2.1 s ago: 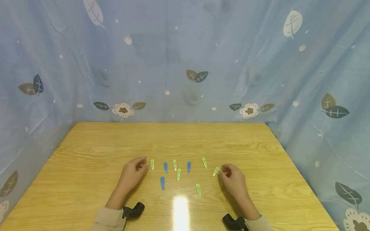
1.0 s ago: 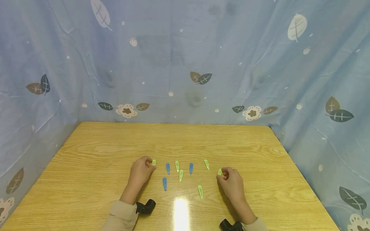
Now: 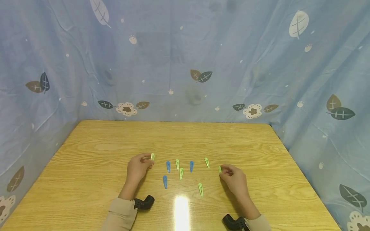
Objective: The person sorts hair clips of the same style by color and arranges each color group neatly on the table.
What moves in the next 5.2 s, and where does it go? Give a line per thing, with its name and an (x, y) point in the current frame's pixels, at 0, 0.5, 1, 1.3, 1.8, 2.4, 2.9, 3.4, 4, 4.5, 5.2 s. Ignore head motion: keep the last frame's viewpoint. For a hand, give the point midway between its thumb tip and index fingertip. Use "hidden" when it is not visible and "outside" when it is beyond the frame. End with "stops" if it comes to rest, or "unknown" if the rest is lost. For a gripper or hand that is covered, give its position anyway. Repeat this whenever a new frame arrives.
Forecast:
green snap hair clip: (153, 158) (153, 158) (154, 157) (155, 154) (161, 146) (166, 142) stops
green snap hair clip: (220, 170) (221, 170) (220, 169) (220, 169) (220, 170) (220, 170) (220, 170) (220, 170) (220, 170) (222, 169) (207, 157)
left hand: (153, 159) (152, 159) (153, 158) (154, 155) (160, 146) (166, 142) (167, 143) stops
right hand: (222, 172) (223, 170) (223, 171) (223, 171) (223, 171) (222, 171) (223, 172) (223, 171) (222, 171) (224, 170) (209, 158)

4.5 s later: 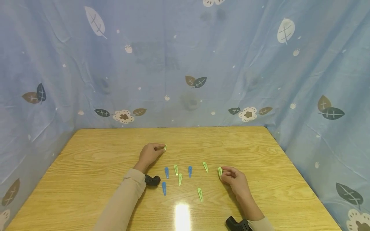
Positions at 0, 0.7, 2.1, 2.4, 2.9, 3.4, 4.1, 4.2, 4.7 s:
green snap hair clip: (220, 172) (205, 160) (171, 148) stops
right hand: (223, 173) (207, 161) (172, 148) (170, 147) (169, 148) (170, 149) (177, 146) (181, 146) (203, 154)

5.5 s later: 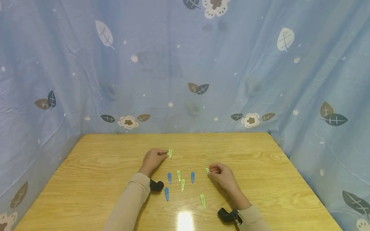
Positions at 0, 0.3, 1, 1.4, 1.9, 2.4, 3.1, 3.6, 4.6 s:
green snap hair clip: (208, 172) (208, 172) (208, 171) (209, 169) (208, 167) (197, 162) (187, 155) (177, 153) (173, 153)
right hand: (210, 172) (209, 173) (209, 172) (211, 169) (209, 167) (198, 161) (188, 154) (178, 152) (175, 153)

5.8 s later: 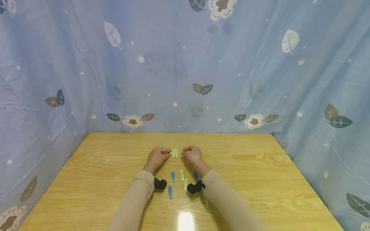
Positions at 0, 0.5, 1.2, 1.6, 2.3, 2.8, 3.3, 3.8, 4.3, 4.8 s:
green snap hair clip: (206, 200) (206, 200) (206, 200) (206, 200) (206, 198) (204, 197) (204, 196) (204, 192) (204, 184) (194, 164)
right hand: (183, 153) (192, 159) (208, 183) (209, 194) (206, 200) (205, 200) (204, 198) (205, 192) (204, 185) (195, 165)

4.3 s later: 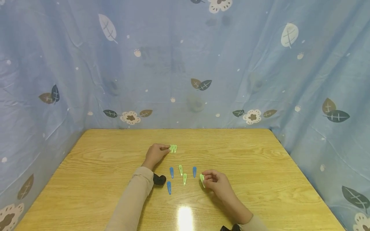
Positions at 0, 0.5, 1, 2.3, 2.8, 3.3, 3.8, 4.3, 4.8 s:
green snap hair clip: (202, 180) (193, 161) (185, 153) (180, 149) stops
right hand: (203, 180) (194, 161) (185, 153) (181, 148) (180, 149) (180, 148) (181, 147) (183, 154) (186, 171)

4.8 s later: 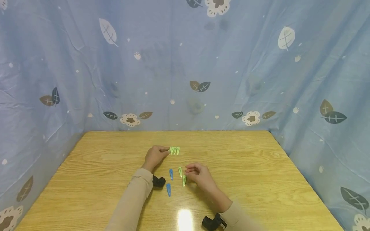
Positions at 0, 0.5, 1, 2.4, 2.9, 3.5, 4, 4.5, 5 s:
green snap hair clip: (184, 180) (184, 180) (185, 179) (187, 171) (188, 168) (185, 159) (183, 151) stops
right hand: (186, 172) (187, 181) (186, 181) (188, 171) (189, 168) (187, 158) (184, 152) stops

